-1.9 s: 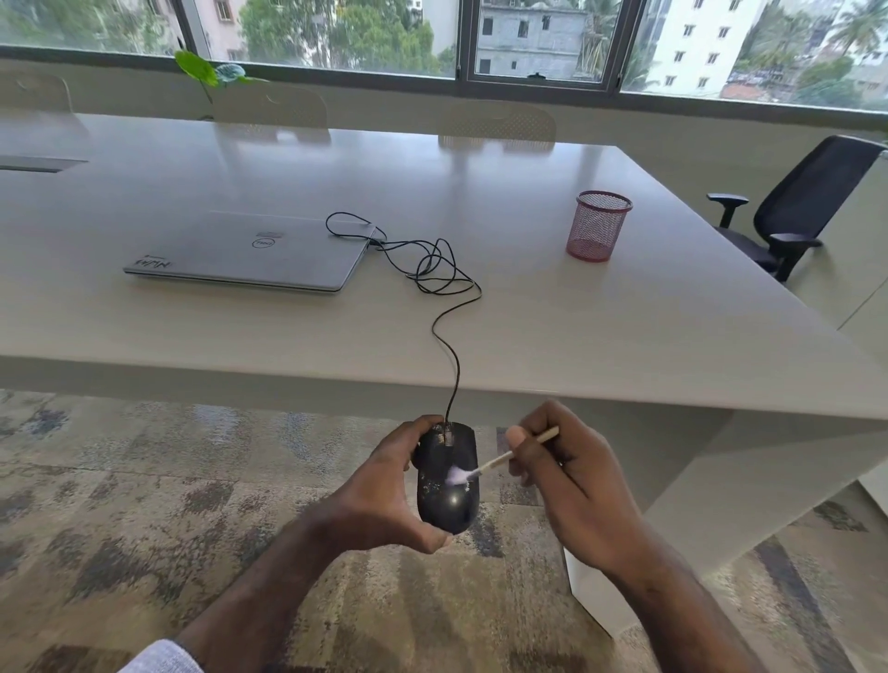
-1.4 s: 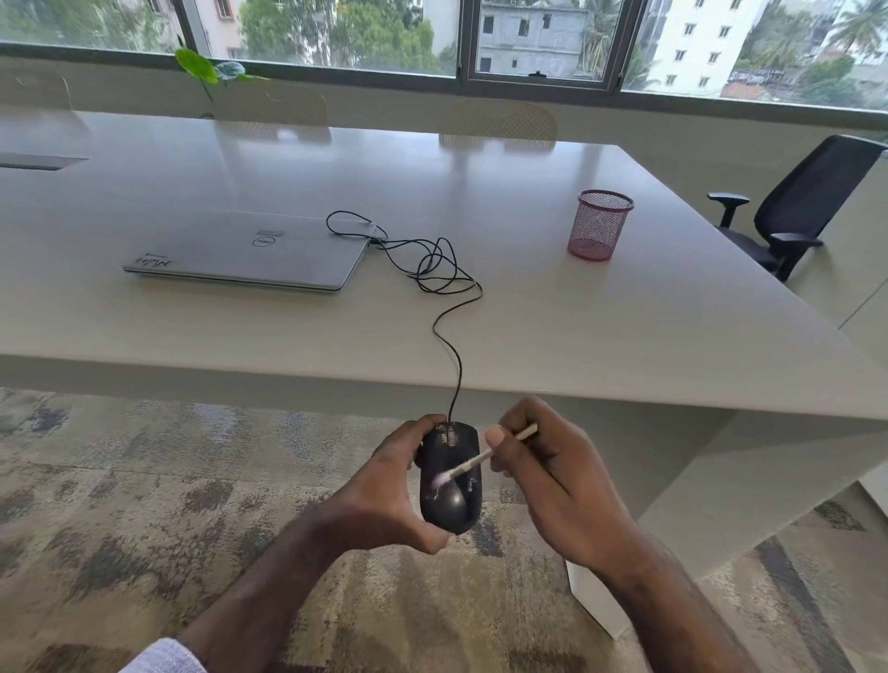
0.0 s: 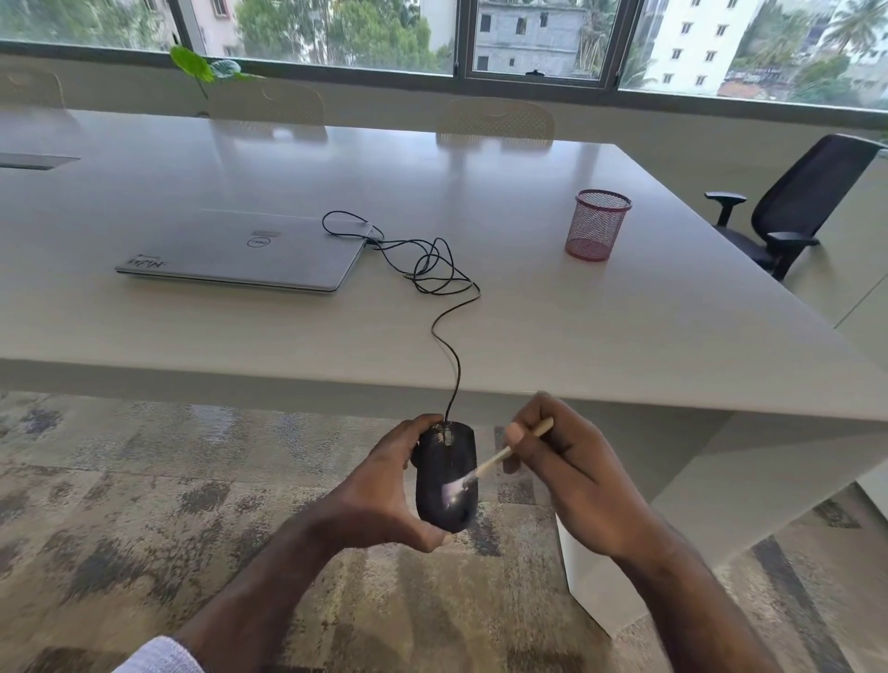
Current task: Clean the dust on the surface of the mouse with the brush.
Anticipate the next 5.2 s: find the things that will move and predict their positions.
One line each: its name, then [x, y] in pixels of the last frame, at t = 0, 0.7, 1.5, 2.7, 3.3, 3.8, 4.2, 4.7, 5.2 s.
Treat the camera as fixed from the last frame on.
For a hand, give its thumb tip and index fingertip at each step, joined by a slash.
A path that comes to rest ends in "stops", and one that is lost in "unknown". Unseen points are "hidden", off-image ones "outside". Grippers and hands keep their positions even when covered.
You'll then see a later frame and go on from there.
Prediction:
small wooden-handled brush: [497, 458] [494, 452] [509, 431] [532, 433] [528, 436] [507, 457] [497, 486] [525, 485] [525, 456]
right hand: [508, 426]/[514, 445] [511, 431]/[514, 449] [529, 413]/[529, 429] [558, 406]/[556, 431] [554, 413]/[549, 433] [530, 439]/[521, 446] [523, 468]/[514, 474] [539, 467]/[536, 477] [545, 439]/[539, 446]

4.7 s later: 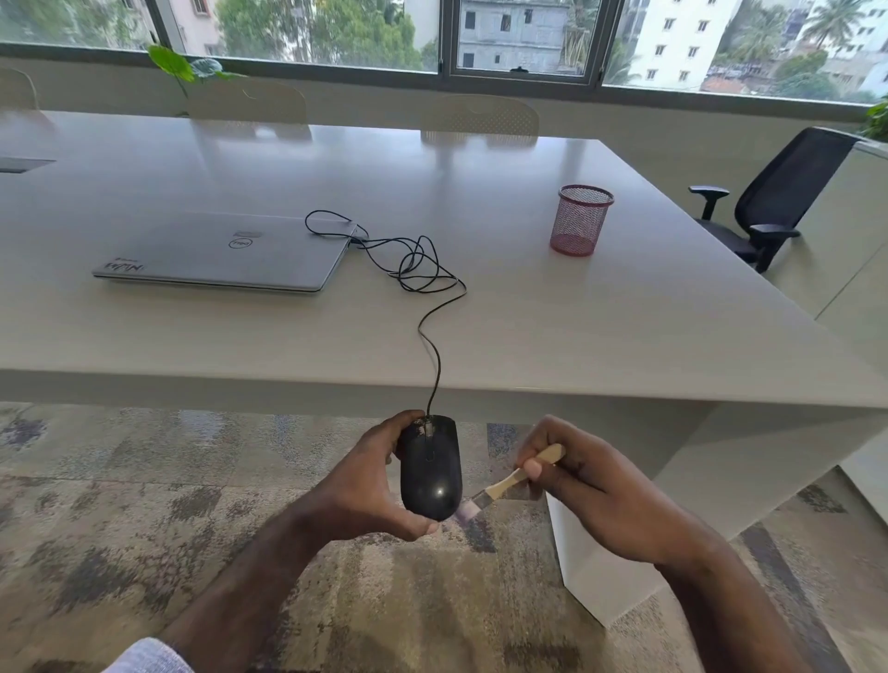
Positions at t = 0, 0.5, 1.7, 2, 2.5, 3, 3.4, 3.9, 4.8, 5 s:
black wired computer mouse: [430, 469] [427, 470] [441, 497] [444, 504] stops
small wooden-handled brush: [511, 480] [511, 451] [513, 435] [501, 463] [510, 444] [511, 438] [518, 434] [521, 435] [520, 429] [521, 421]
left hand: [431, 525]/[435, 424] [426, 530]/[429, 422] [432, 559]/[446, 440] [432, 568]/[450, 446] [433, 576]/[449, 451] [435, 582]/[451, 448] [434, 578]/[449, 449] stops
right hand: [525, 462]/[522, 472] [530, 434]/[525, 441] [531, 409]/[528, 420] [518, 421]/[516, 436] [535, 408]/[525, 418] [537, 407]/[526, 414] [544, 407]/[533, 413] [550, 406]/[538, 413] [544, 401]/[538, 409] [541, 400]/[536, 408]

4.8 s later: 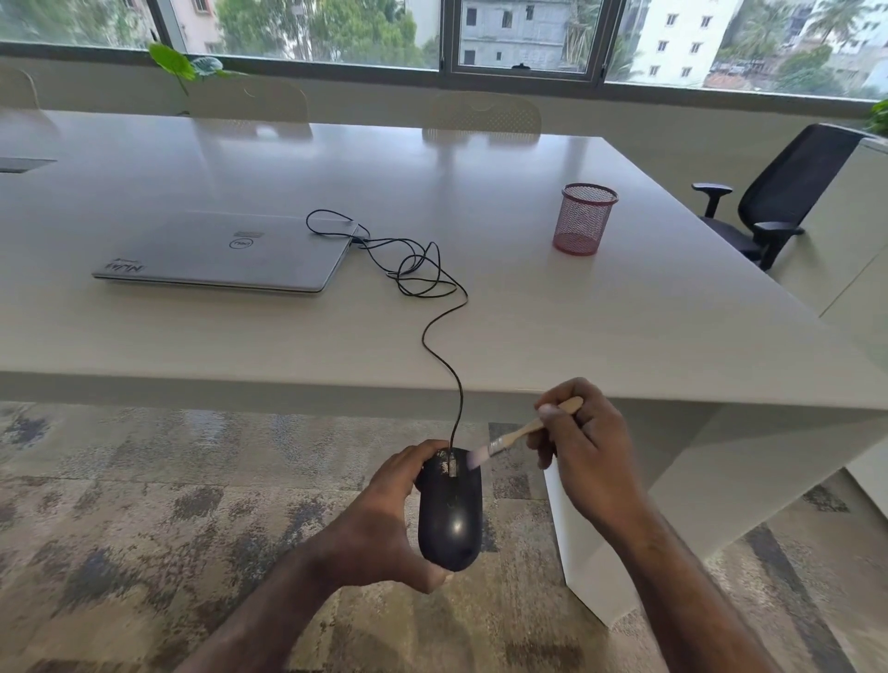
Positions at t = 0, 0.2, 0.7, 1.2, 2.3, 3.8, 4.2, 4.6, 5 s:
black wired computer mouse: [450, 509] [450, 510] [452, 513] [453, 512] [435, 495] [418, 500] stops
small wooden-handled brush: [523, 432] [524, 424] [517, 432] [502, 468] [495, 480] [485, 461] [486, 457] [492, 450] [502, 438]
left hand: [441, 576]/[450, 447] [439, 578]/[449, 446] [438, 581]/[448, 450] [444, 582]/[448, 442] [447, 556]/[434, 481] [428, 557]/[422, 485] stops
right hand: [547, 403]/[541, 412] [544, 403]/[540, 411] [533, 412]/[528, 419] [493, 461]/[474, 460] [474, 470]/[468, 467] [502, 442]/[489, 457] [501, 442]/[484, 452] [507, 437]/[491, 447] [516, 421]/[503, 433]

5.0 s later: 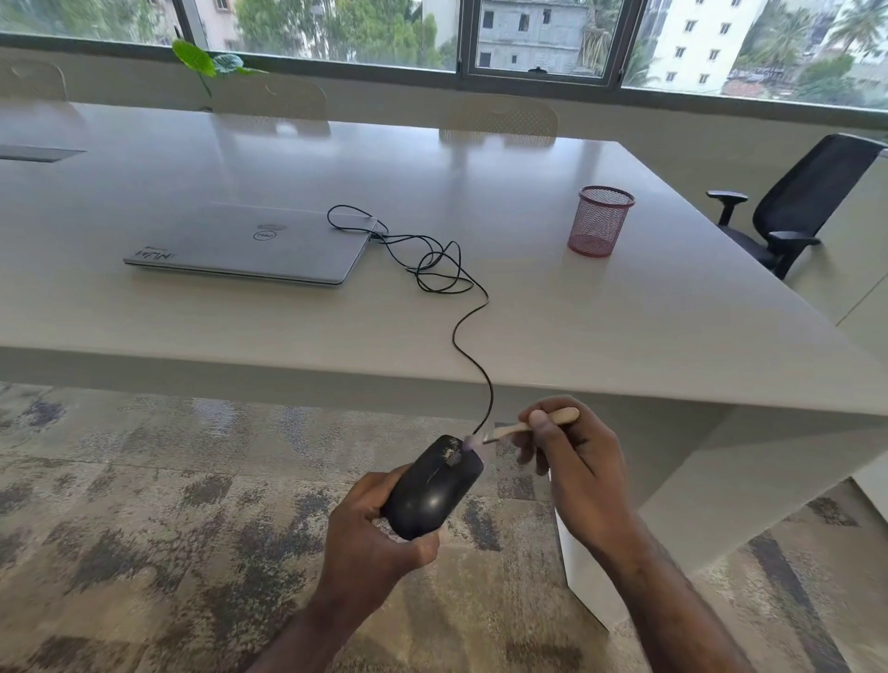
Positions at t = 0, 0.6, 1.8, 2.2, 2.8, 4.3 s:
black wired computer mouse: [433, 487] [432, 483] [444, 496] [445, 499] [445, 492] [449, 498]
small wooden-handled brush: [519, 427] [510, 434] [471, 408] [477, 418] [492, 407] [495, 422]
right hand: [532, 411]/[519, 422] [519, 410]/[512, 431] [468, 382]/[473, 401] [473, 389]/[478, 411] [488, 380]/[495, 405] [487, 380]/[499, 411]

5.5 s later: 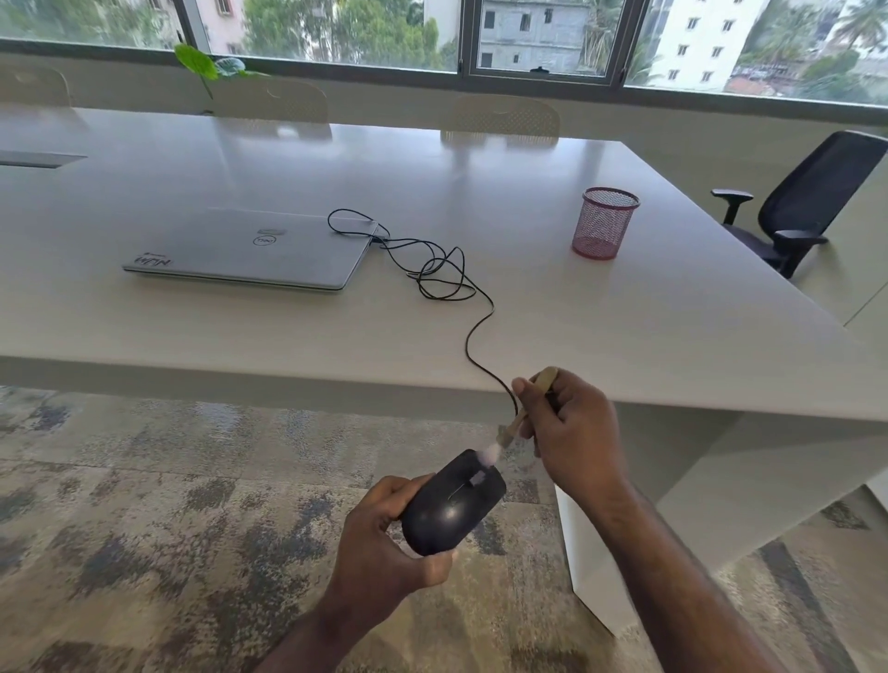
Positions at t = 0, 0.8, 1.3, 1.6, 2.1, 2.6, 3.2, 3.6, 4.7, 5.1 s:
black wired computer mouse: [452, 502] [445, 496] [445, 493] [443, 493] [442, 492] [442, 492] [442, 490] [440, 488] [431, 501] [442, 493]
small wooden-handled brush: [519, 419] [528, 423] [506, 432] [522, 424] [524, 426] [501, 438] [489, 444] [499, 433] [446, 482] [478, 444]
left hand: [452, 563]/[452, 480] [446, 555]/[446, 478] [447, 550]/[445, 480] [446, 548]/[443, 479] [445, 550]/[442, 480] [449, 549]/[446, 476] stops
right hand: [517, 377]/[523, 409] [527, 385]/[534, 417] [511, 411]/[511, 430] [528, 403]/[523, 419] [532, 407]/[527, 424] [507, 418]/[504, 440] [490, 426]/[490, 446] [502, 415]/[499, 434] [452, 465]/[441, 483] [492, 438]/[476, 440]

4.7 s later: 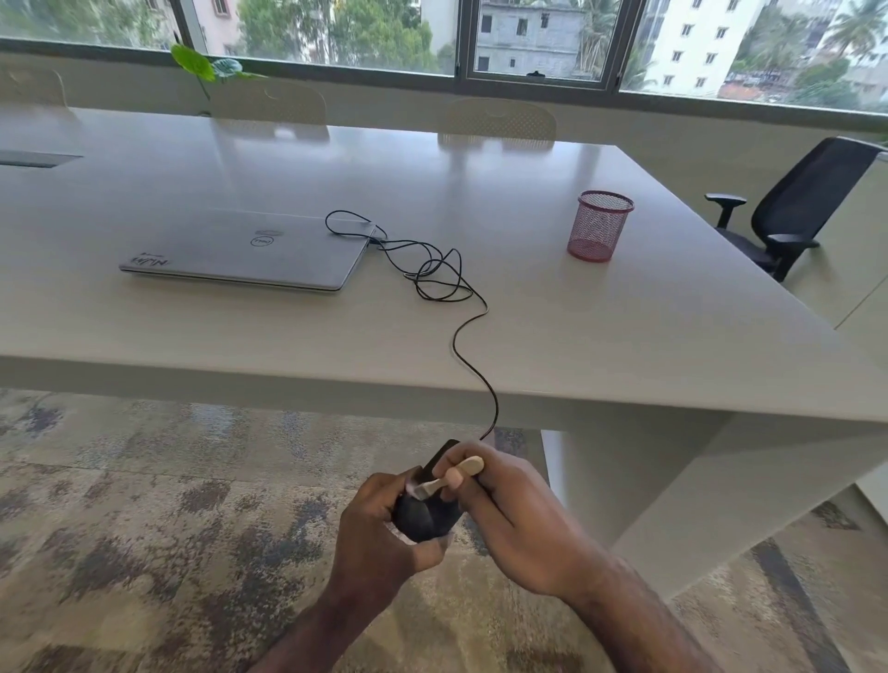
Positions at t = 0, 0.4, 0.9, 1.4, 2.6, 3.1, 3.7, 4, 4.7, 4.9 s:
black wired computer mouse: [427, 500] [439, 492] [433, 478] [435, 474] [428, 481] [435, 479] [439, 480] [436, 476] [441, 480] [446, 480]
small wooden-handled brush: [443, 480] [475, 442] [450, 491] [457, 490] [432, 488] [466, 490] [522, 444] [518, 440] [519, 429] [524, 420]
left hand: [451, 544]/[442, 489] [449, 544]/[441, 473] [446, 530]/[440, 466] [448, 524]/[446, 470] [449, 526]/[447, 470] [448, 532]/[445, 464] [447, 537]/[437, 470] [446, 525]/[440, 464] [449, 531]/[445, 471] [450, 532]/[448, 469]
right hand: [448, 464]/[438, 482] [489, 437]/[472, 439] [459, 467]/[450, 483] [467, 465]/[457, 478] [442, 469]/[433, 481] [477, 463]/[468, 476] [529, 423]/[518, 439] [528, 425]/[516, 434] [536, 411]/[523, 420] [540, 403]/[523, 412]

